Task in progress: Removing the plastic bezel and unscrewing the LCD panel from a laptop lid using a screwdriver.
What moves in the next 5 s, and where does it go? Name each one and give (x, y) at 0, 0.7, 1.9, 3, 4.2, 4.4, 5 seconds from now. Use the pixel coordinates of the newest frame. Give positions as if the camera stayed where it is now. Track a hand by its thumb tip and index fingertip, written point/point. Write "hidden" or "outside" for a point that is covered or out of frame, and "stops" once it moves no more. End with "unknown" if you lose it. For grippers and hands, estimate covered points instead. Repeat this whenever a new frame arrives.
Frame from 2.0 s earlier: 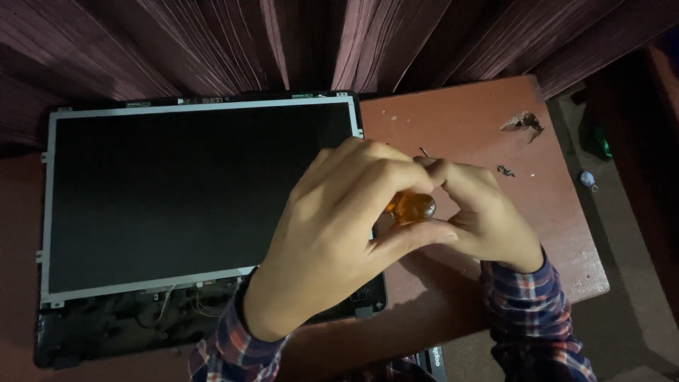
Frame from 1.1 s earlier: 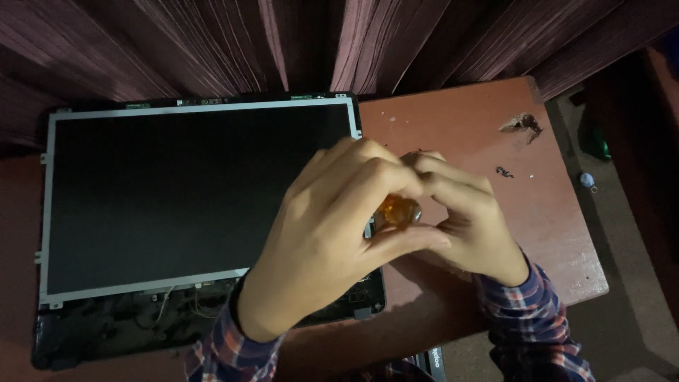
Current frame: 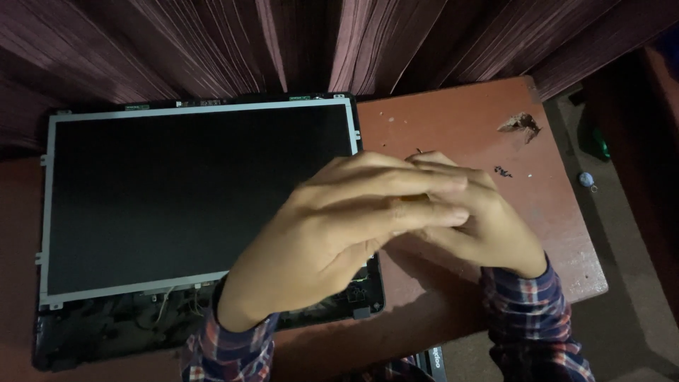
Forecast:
amber-handled screwdriver: hidden hidden (424, 220) hidden (408, 209) (416, 215) (405, 211)
left hand: (415, 226)/(453, 211) (445, 238)/(455, 208) (440, 234)/(441, 214) (432, 236)/(462, 177) (439, 234)/(420, 194) (422, 232)/(455, 192) (443, 254)/(423, 190)
right hand: (406, 221)/(395, 195) (415, 237)/(436, 190) (407, 240)/(433, 182) (423, 234)/(446, 165) (413, 238)/(417, 167) (412, 232)/(426, 164) (411, 240)/(421, 177)

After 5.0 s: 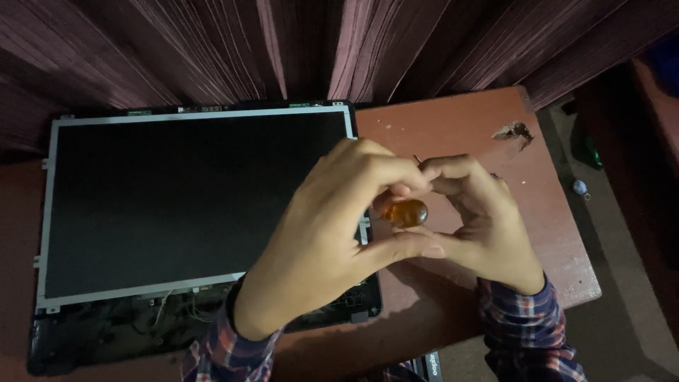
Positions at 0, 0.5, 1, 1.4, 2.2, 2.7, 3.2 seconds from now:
amber-handled screwdriver: (404, 212) (421, 203) (410, 196) (416, 202) (424, 183) (427, 168) (435, 165)
left hand: (441, 252)/(422, 191) (415, 209)/(448, 185) (427, 226)/(395, 181) (341, 205)/(362, 192) (360, 219)/(368, 220) (365, 220)/(370, 216) (356, 215)/(368, 215)
right hand: (410, 241)/(420, 180) (412, 218)/(442, 176) (416, 234)/(432, 177) (405, 219)/(402, 181) (407, 203)/(420, 157) (419, 177)/(432, 145) (424, 175)/(440, 142)

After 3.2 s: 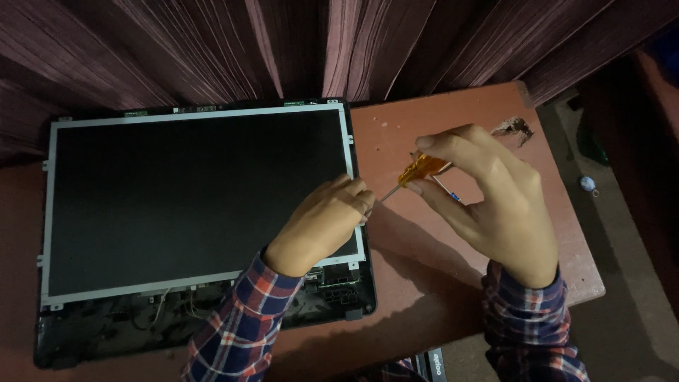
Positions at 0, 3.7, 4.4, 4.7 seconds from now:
amber-handled screwdriver: (422, 168) (642, 128) (428, 179) (399, 190)
laptop lid with LCD panel: (203, 224) (189, 240) (173, 243) (170, 238)
left hand: (351, 216)/(363, 216) (343, 366)/(354, 351) (291, 341)/(282, 324) (286, 261)/(289, 207)
right hand: (412, 177)/(425, 145) outside/(654, 107) (416, 199)/(459, 141) (385, 218)/(410, 159)

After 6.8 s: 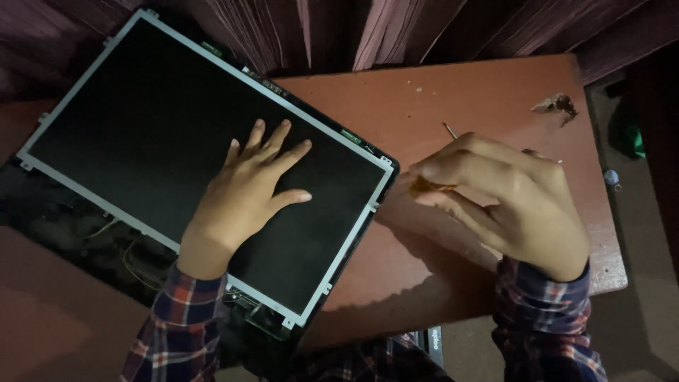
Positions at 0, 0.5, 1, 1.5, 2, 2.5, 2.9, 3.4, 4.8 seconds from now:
amber-handled screwdriver: (426, 186) (428, 192) (438, 169) (447, 146) (470, 157) (480, 163) (489, 168) hidden (447, 148)
left hand: (305, 196)/(307, 143) (342, 128)/(326, 79) (454, 152)/(529, 128) (477, 152)/(518, 139) (504, 179)/(453, 147) (476, 157)/(509, 158) (502, 167)/(497, 120) (482, 165)/(507, 167) (497, 188)/(437, 125)
right hand: (416, 202)/(424, 177) (432, 206)/(435, 185) (450, 165)/(450, 144) (458, 177)/(454, 161) (433, 193)/(445, 142) (457, 190)/(460, 188) (448, 189)/(483, 156) (457, 191)/(459, 178) (442, 189)/(470, 118)

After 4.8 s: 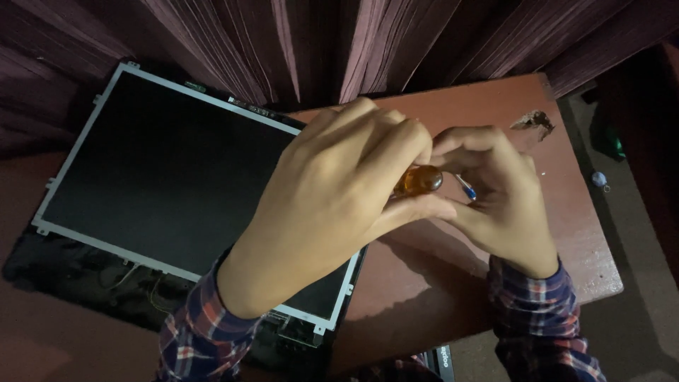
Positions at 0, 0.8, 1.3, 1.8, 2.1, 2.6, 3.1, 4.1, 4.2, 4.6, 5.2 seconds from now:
amber-handled screwdriver: (418, 180) (416, 181) hidden hidden hidden hidden (426, 195) (443, 197) (417, 191) (431, 199) (421, 205)
left hand: (463, 216)/(402, 167) (461, 220)/(435, 156) (433, 178)/(449, 172) (408, 188)/(461, 181) (436, 193)/(441, 176) (414, 195)/(465, 192) (455, 221)/(411, 189) (452, 234)/(457, 172) (422, 210)/(467, 190) (441, 217)/(418, 188) (412, 196)/(442, 196)
right hand: (419, 215)/(438, 150) (410, 214)/(441, 145) (391, 229)/(399, 168) (411, 199)/(418, 168) (400, 214)/(405, 168) (423, 208)/(452, 164) (420, 221)/(462, 172) (433, 222)/(480, 179) (436, 221)/(478, 178) (409, 236)/(451, 178) (425, 217)/(456, 175)

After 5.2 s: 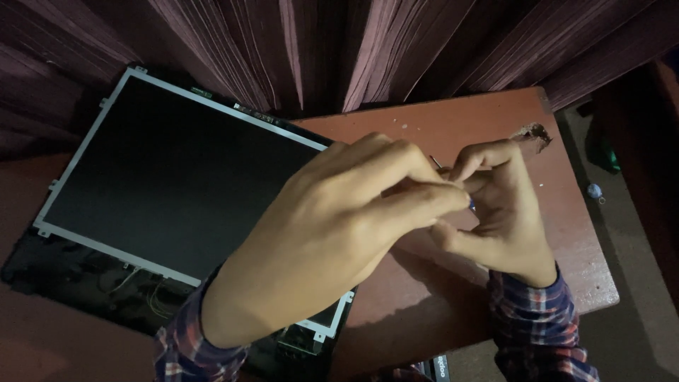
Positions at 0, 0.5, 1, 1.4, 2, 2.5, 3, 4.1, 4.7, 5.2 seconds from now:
amber-handled screwdriver: (430, 209) (422, 214) (422, 203) (414, 182) (419, 179) (427, 202) (424, 196) (422, 173) (458, 144) (485, 131)
left hand: (423, 200)/(453, 200) (442, 242)/(426, 197) (445, 226)/(410, 197) (422, 212)/(460, 203) (438, 216)/(478, 188) (459, 241)/(434, 173) (444, 214)/(423, 181) (448, 218)/(397, 168) (370, 198)/(377, 196) (384, 213)/(383, 203)
right hand: (432, 221)/(463, 181) (423, 243)/(453, 190) (419, 228)/(453, 166) (424, 218)/(459, 163) (428, 217)/(457, 159) (418, 235)/(441, 157) (411, 230)/(429, 153) (417, 211)/(414, 173) (432, 165)/(457, 120) (457, 158)/(497, 95)

